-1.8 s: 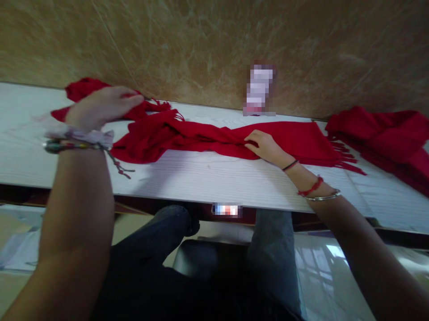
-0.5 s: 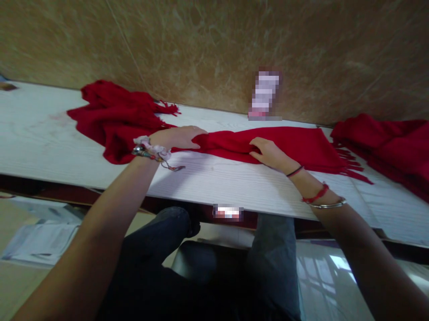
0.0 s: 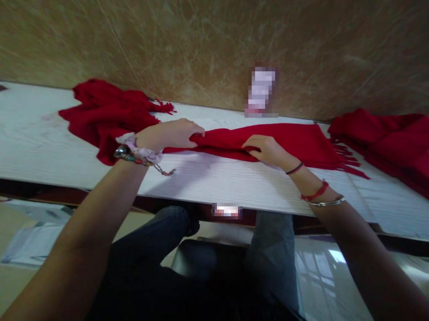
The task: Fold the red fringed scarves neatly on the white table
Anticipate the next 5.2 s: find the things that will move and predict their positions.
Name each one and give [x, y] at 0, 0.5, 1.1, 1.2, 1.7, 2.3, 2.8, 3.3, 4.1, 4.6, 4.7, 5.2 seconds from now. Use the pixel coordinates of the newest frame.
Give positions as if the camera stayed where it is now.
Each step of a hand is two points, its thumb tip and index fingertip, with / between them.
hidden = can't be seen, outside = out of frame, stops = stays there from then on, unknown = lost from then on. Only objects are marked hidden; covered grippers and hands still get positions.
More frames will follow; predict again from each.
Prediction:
red fringed scarf: [204, 139] [212, 138] [214, 139] [215, 139] [209, 134] [212, 134] [212, 134] [210, 133] [211, 134] [211, 131] [213, 132] [215, 135]
left hand: [196, 144]/[202, 141] [207, 154]/[211, 153] [204, 133]/[209, 134] [208, 131]/[212, 134] [230, 155]/[232, 148] [235, 151]/[240, 147] [232, 147]/[237, 146] [227, 146]/[230, 143] [231, 149]/[235, 148] [223, 146]/[228, 145] [227, 148]/[233, 145] [231, 154]/[236, 153]
right hand: [249, 151]/[240, 152] [253, 155]/[236, 155] [258, 154]/[247, 153] [258, 154]/[247, 153] [263, 160]/[247, 156] [265, 146]/[257, 148] [266, 149]/[260, 148] [276, 146]/[268, 147] [275, 152]/[269, 150] [281, 161]/[269, 152] [282, 163]/[271, 151] [286, 166]/[278, 153]

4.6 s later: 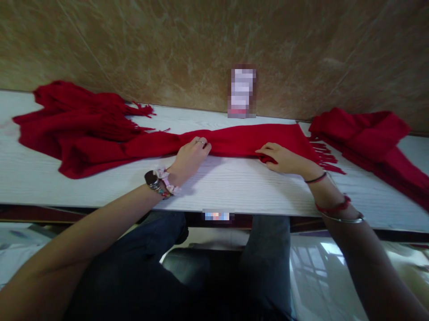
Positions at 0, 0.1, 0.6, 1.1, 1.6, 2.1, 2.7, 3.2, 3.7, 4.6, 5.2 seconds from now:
red fringed scarf: [191, 135] [193, 135] [196, 138] [197, 143] [204, 152] [196, 149] [196, 142] [198, 149] [192, 140] [193, 136] [197, 139]
left hand: [205, 150]/[210, 148] [209, 152]/[216, 147] [214, 157]/[219, 156] [232, 161]/[237, 152] [214, 131]/[216, 123] [199, 133]/[199, 132] [190, 126]/[191, 124] [201, 129]/[201, 121] [229, 163]/[234, 155] [212, 156]/[224, 154] [213, 156]/[221, 153]
right hand: [264, 162]/[252, 153] [265, 164]/[254, 152] [270, 166]/[261, 154] [280, 157]/[271, 147] [259, 129]/[254, 127] [243, 132]/[240, 133] [250, 135]/[245, 123] [258, 138]/[254, 125] [258, 140]/[251, 133] [252, 141]/[243, 139] [243, 161]/[231, 157]

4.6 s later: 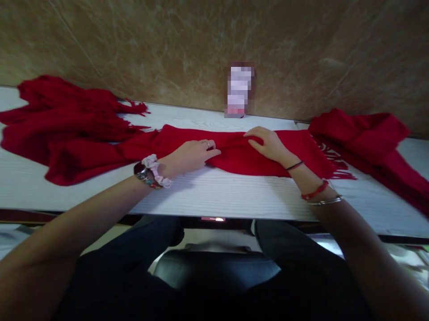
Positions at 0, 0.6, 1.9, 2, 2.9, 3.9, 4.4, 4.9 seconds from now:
red fringed scarf: [188, 136] [192, 139] [192, 138] [192, 140] [191, 145] stops
left hand: [208, 157]/[220, 155] [209, 157]/[217, 154] [207, 157]/[217, 155] [207, 159]/[218, 159] [213, 169]/[218, 168] [215, 172]/[219, 172] stops
right hand: [249, 142]/[240, 140] [240, 163]/[228, 159] [244, 163]/[230, 156] [245, 168]/[230, 160] [239, 181]/[228, 165] [216, 135]/[213, 134] [215, 132]/[215, 132] [210, 131]/[209, 131]

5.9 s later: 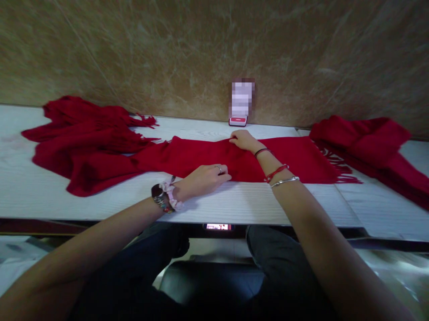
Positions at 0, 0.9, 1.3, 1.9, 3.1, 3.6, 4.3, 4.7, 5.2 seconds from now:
left hand: [225, 180]/[227, 179] [231, 191]/[239, 177] [222, 172]/[225, 160] [225, 152]/[224, 146] [225, 156]/[223, 144] stops
right hand: [231, 141]/[230, 141] [224, 137]/[224, 136] [226, 147]/[225, 142] [233, 155]/[230, 144] [230, 161]/[230, 149] [234, 157]/[236, 144] [230, 163]/[232, 149] [239, 156]/[239, 144] [259, 149]/[260, 142]

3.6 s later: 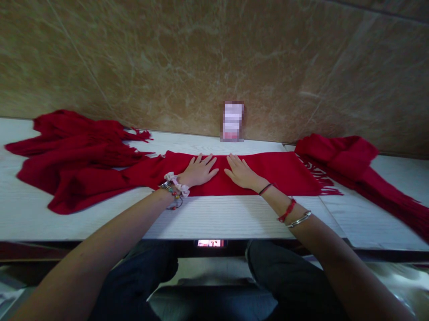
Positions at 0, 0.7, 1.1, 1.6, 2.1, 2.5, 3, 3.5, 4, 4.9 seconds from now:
right hand: [226, 171]/[228, 158] [223, 177]/[224, 163] [231, 170]/[231, 159] [250, 164]/[251, 156] [251, 165]/[250, 157] [279, 155]/[281, 151] [243, 174]/[239, 164] [280, 159]/[282, 153] [247, 174]/[242, 165] [231, 181]/[228, 169]

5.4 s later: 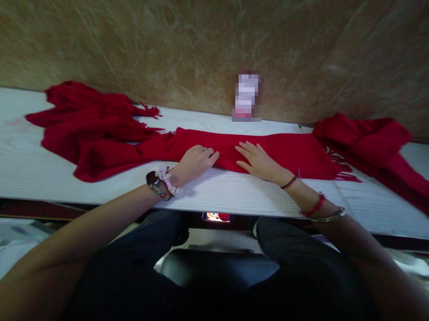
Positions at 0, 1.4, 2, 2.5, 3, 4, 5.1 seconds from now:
red fringed scarf: [192, 139] [193, 141] [193, 141] [193, 138] [192, 141] [185, 144] [188, 145]
left hand: [210, 158]/[217, 155] [202, 159]/[206, 158] [199, 161]/[203, 161] [197, 158]/[201, 155] [190, 161]/[197, 162] [196, 165]/[201, 164] [197, 166]/[204, 164]
right hand: [236, 164]/[233, 150] [240, 168]/[228, 159] [239, 168]/[228, 160] [221, 164]/[214, 160] [222, 166]/[214, 164] [201, 129]/[203, 130] [202, 137]/[200, 137]

